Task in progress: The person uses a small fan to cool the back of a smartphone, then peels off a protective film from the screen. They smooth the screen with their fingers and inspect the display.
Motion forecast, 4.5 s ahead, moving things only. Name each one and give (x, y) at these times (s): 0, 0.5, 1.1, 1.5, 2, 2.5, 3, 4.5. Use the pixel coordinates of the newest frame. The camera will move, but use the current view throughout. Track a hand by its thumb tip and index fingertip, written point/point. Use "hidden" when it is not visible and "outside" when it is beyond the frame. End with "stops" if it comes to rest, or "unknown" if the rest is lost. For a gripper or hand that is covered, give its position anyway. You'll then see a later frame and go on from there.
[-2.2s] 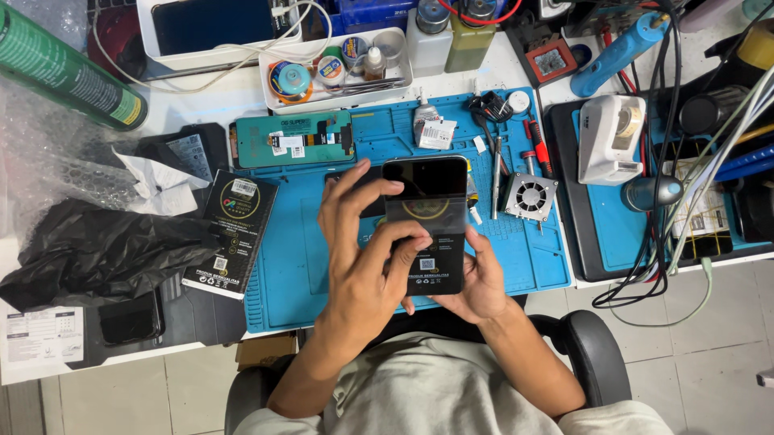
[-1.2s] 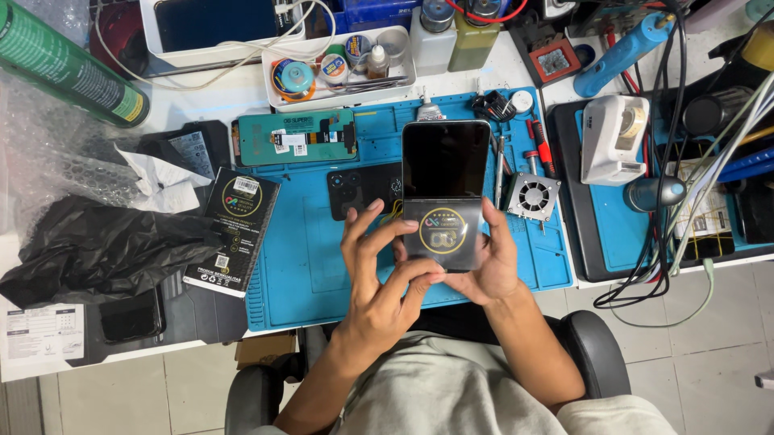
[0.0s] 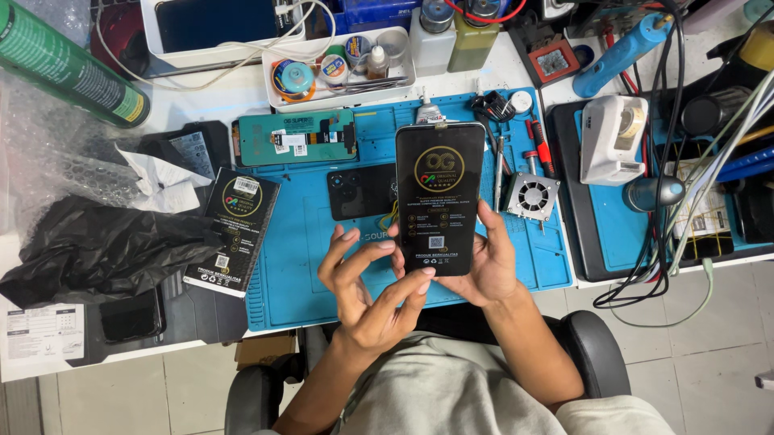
smartphone with printed screen film: (439, 199) (435, 207) (426, 236) (415, 258) (415, 254) (428, 241) (437, 234) (441, 224)
left hand: (428, 277)/(428, 274) (424, 275)/(426, 270) (412, 244)/(368, 177) (368, 213)/(365, 210) (390, 198)/(363, 206) (391, 209)/(362, 204) (398, 236)/(386, 211) (335, 187)/(338, 191)
right hand: (489, 201)/(404, 212) (486, 208)/(400, 224) (479, 230)/(398, 255) (462, 243)/(386, 286) (460, 245)/(384, 279) (474, 231)/(391, 276) (485, 223)/(400, 267) (492, 221)/(400, 248)

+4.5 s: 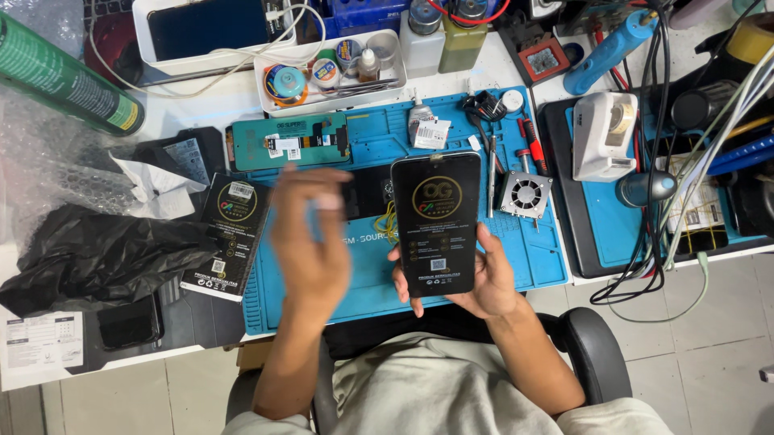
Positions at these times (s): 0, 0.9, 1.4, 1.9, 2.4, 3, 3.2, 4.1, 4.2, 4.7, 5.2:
smartphone with printed screen film: (437, 225) (423, 234) (422, 233) (428, 230) (435, 232) (428, 233) stops
left hand: (329, 189)/(332, 193) (370, 180)/(369, 188) (386, 169)/(391, 170) (394, 183)/(411, 160) (409, 253)/(407, 160) (381, 216)/(400, 169) (379, 219)/(400, 172) (388, 224)/(403, 173) stops
right hand: (487, 221)/(396, 248) (474, 232)/(393, 245) (466, 238)/(395, 243) (475, 231)/(395, 250) (484, 226)/(405, 235) (477, 228)/(398, 235) stops

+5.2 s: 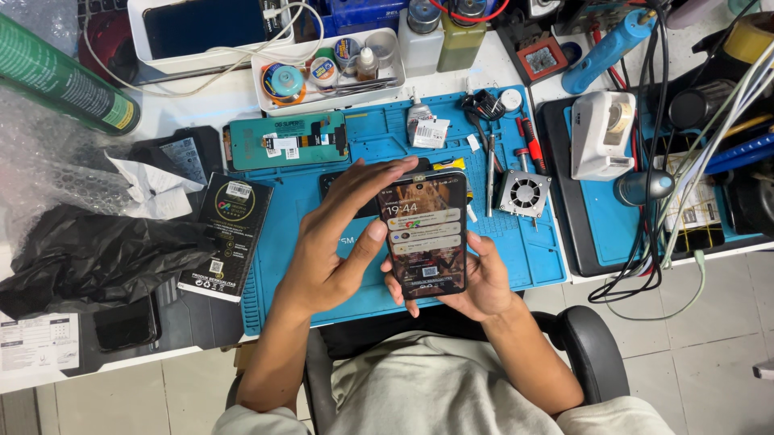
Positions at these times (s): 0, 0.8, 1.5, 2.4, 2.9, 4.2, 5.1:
smartphone with printed screen film: (426, 234) (427, 237) (426, 238) (424, 236) (411, 230) (357, 281) (384, 321)
left hand: (387, 224)/(399, 170) (391, 230)/(403, 173) (393, 229)/(402, 173) (391, 227)/(397, 171) (394, 261)/(366, 180) (236, 305)/(295, 212) (350, 262)/(426, 265)
right hand: (476, 229)/(397, 233) (477, 231)/(401, 236) (475, 233)/(398, 241) (475, 231)/(396, 232) (460, 247)/(399, 249) (435, 274)/(360, 297) (401, 275)/(387, 254)

